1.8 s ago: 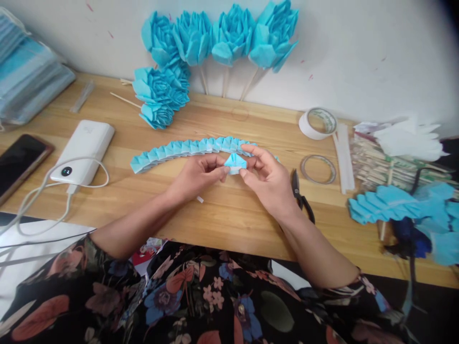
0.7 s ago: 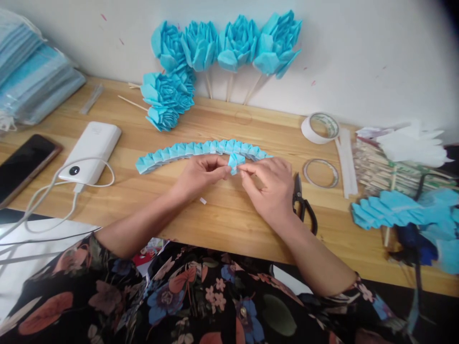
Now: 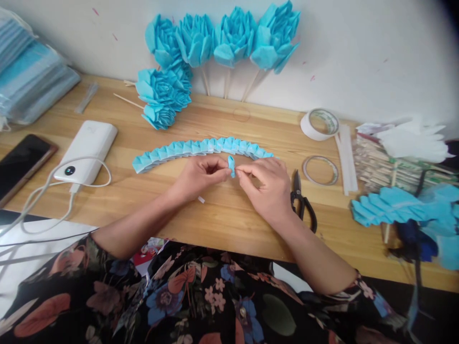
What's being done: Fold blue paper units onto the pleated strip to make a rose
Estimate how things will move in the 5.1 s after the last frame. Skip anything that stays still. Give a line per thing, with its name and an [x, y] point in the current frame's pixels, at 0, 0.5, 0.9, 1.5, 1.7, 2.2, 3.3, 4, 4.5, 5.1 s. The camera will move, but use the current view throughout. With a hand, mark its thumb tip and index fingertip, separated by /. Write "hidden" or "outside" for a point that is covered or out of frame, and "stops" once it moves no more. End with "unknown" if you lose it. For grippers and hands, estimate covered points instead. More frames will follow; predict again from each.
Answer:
small folded blue petal unit: [232, 166] [231, 167] [231, 167] [230, 167] [231, 167] [231, 168] [247, 153] [230, 160] [235, 166] [238, 169]
left hand: [233, 171]/[226, 178] [233, 171]/[226, 179] [233, 171]/[227, 179] [232, 170]/[226, 177] [232, 171]/[226, 178] [233, 172]/[226, 178] [230, 164]/[227, 169] [230, 166]/[221, 169] [235, 173]/[223, 176] [234, 174]/[231, 178]
right hand: [240, 169]/[235, 175] [240, 169]/[235, 177] [240, 170]/[235, 177] [238, 171]/[233, 176] [239, 170]/[234, 177] [241, 172]/[237, 178] [252, 166]/[252, 160] [260, 161]/[254, 166] [237, 172]/[238, 150] [239, 173]/[239, 147]

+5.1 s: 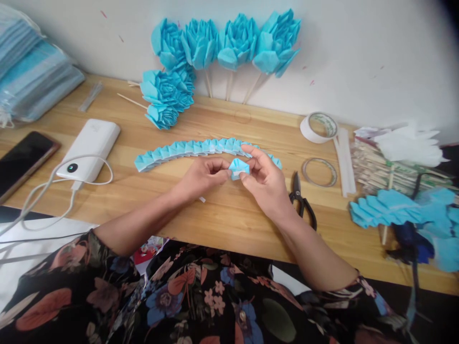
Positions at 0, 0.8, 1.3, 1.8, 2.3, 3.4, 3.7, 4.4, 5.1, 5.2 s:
small folded blue petal unit: [239, 169] [234, 161] [233, 165] [233, 165] [233, 165] [237, 168] [235, 168] [238, 165] [232, 164] [231, 164]
left hand: [235, 173]/[232, 178] [230, 167]/[223, 172] [234, 172]/[229, 176] [233, 171]/[229, 176] [234, 172]/[228, 176] [238, 173]/[227, 177] [234, 175]/[230, 177] [235, 173]/[230, 174] [233, 172]/[225, 176] [233, 171]/[225, 176]
right hand: [240, 173]/[240, 148] [246, 170]/[242, 175] [239, 171]/[235, 175] [241, 171]/[234, 175] [240, 172]/[235, 176] [238, 174]/[238, 150] [237, 175]/[236, 151] [239, 171]/[240, 150] [240, 169]/[235, 171] [240, 169]/[235, 172]

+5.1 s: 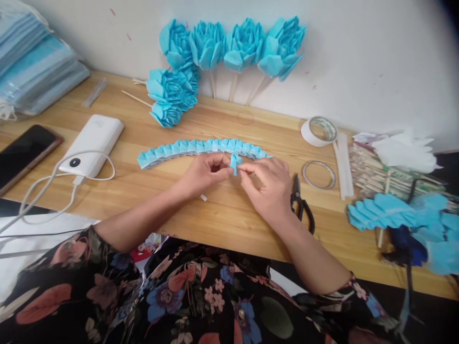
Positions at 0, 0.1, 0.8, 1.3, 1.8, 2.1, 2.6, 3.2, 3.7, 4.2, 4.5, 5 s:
right hand: [243, 169]/[238, 171] [243, 169]/[237, 171] [243, 169]/[238, 175] [247, 170]/[242, 175] [248, 170]/[250, 149] [244, 172]/[245, 152] [244, 173]/[246, 151] [247, 169]/[247, 151] [244, 170]/[239, 172] [250, 167]/[251, 150] [246, 168]/[248, 151] [245, 169]/[247, 151]

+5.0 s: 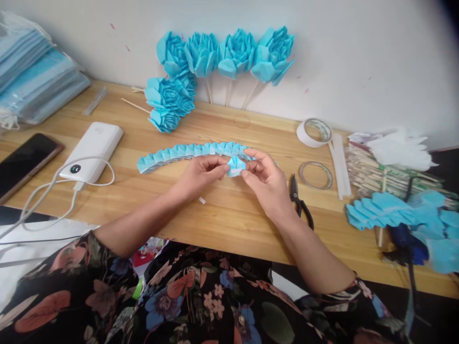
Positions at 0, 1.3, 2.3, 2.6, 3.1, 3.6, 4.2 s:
right hand: [242, 171]/[243, 153] [242, 171]/[244, 152] [239, 174]/[236, 177] [240, 173]/[237, 179] [247, 173]/[243, 174] [240, 173]/[243, 153] [238, 175]/[238, 155]

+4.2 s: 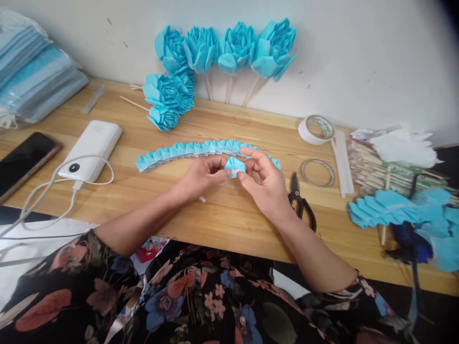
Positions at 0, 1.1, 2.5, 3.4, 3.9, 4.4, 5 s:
left hand: [236, 173]/[232, 175] [231, 168]/[225, 171] [232, 169]/[233, 171] [227, 168]/[230, 172] [224, 170]/[226, 174] [223, 152]/[223, 157] [230, 168]/[227, 169]
right hand: [239, 173]/[239, 152] [248, 165]/[250, 150] [237, 173]/[242, 178] [238, 173]/[234, 178] [237, 174]/[235, 179] [241, 168]/[241, 176] [242, 168]/[239, 171]

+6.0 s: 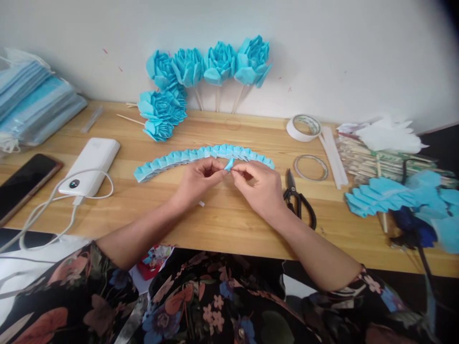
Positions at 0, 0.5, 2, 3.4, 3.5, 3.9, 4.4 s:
right hand: [235, 172]/[231, 176] [235, 172]/[229, 175] [238, 171]/[229, 173] [234, 172]/[229, 176] [234, 172]/[230, 176] [236, 172]/[232, 178] [251, 164]/[243, 167]

